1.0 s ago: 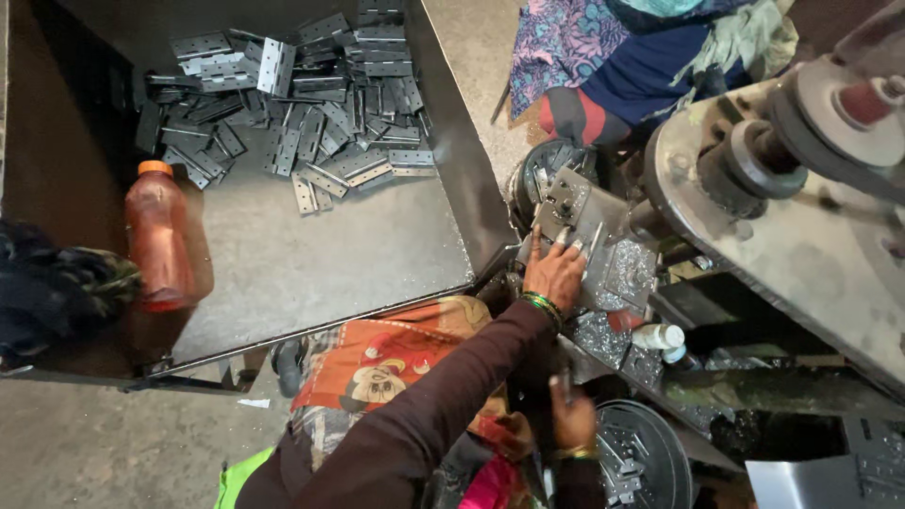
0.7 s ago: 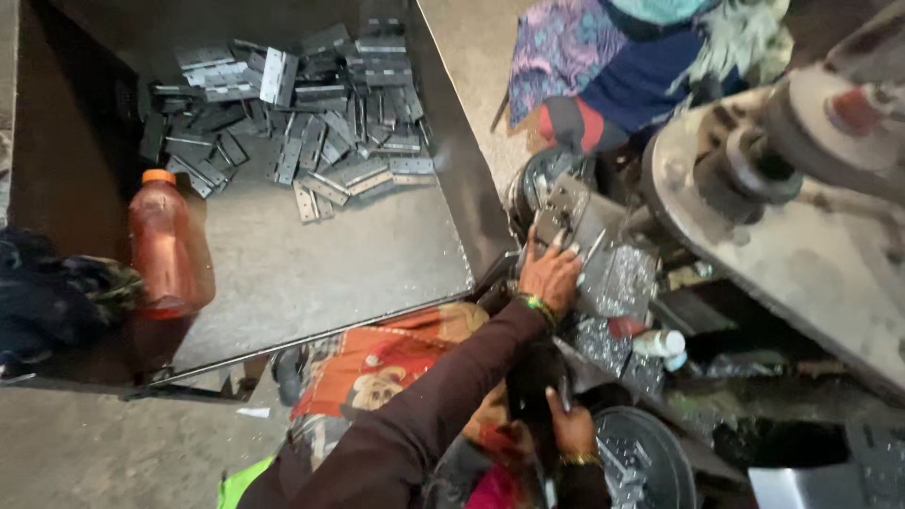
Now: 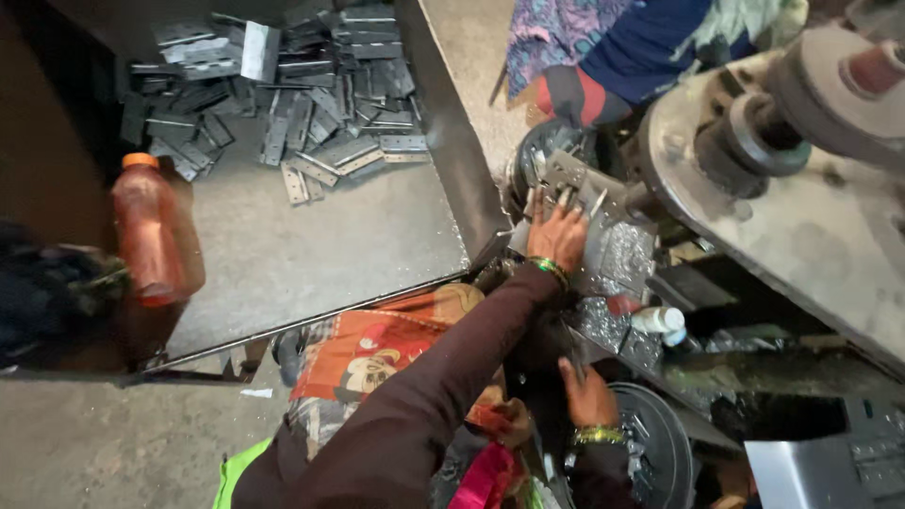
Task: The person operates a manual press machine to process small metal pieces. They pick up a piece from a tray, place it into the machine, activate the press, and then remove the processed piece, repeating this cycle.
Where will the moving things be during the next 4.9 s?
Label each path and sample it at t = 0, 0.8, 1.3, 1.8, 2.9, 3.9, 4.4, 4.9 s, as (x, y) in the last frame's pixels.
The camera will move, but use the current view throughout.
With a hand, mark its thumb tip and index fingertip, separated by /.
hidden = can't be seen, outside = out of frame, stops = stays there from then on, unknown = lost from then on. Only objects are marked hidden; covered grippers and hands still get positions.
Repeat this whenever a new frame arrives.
small metal piece: (564, 199) (563, 206) (567, 203) (568, 196) hidden (554, 229) stops
left hand: (574, 232)/(581, 218) (571, 234)/(575, 240) (579, 232)/(578, 229) (575, 231)/(578, 224) (562, 304)/(584, 285) (574, 279)/(578, 246) (571, 276)/(570, 254) (571, 272)/(573, 253)
right hand: (565, 364)/(575, 373) (570, 359)/(578, 369) (570, 363)/(579, 376) (556, 367)/(560, 387) (563, 362)/(580, 367) (565, 361)/(582, 366) (577, 356)/(582, 371) (569, 360)/(569, 379)

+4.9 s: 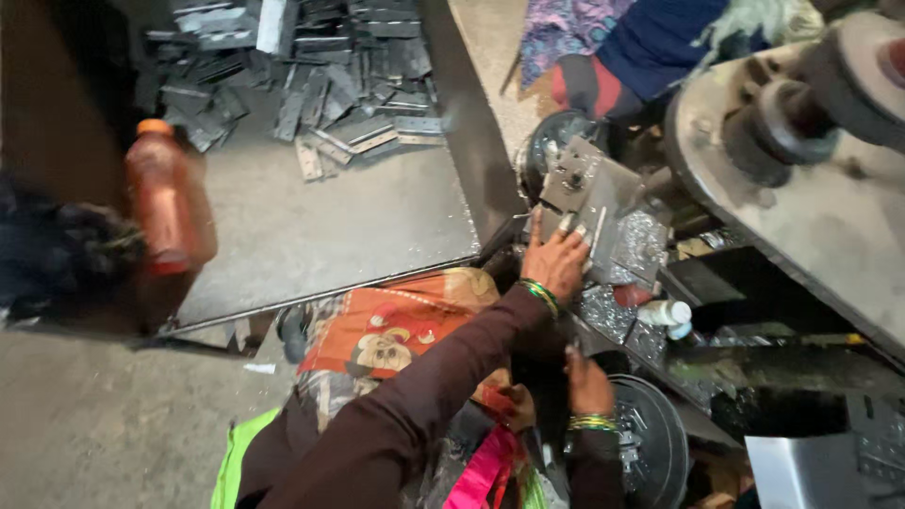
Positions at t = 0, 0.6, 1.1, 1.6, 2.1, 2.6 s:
dark metal lever handle: (577, 348) (573, 348) (568, 353) (565, 356) (560, 355) (573, 351)
small metal piece: (567, 223) (566, 214) (570, 209) (567, 211) (571, 209) (578, 194)
left hand: (581, 261)/(584, 242) (575, 251)/(583, 238) (581, 245)/(587, 237) (584, 248)/(591, 231) (583, 244)/(588, 235) (589, 229)/(594, 217)
right hand: (573, 349)/(571, 368) (566, 349)/(564, 367) (563, 352)/(563, 367) (556, 354)/(560, 371) (555, 357)/(565, 377) (566, 350)/(573, 363)

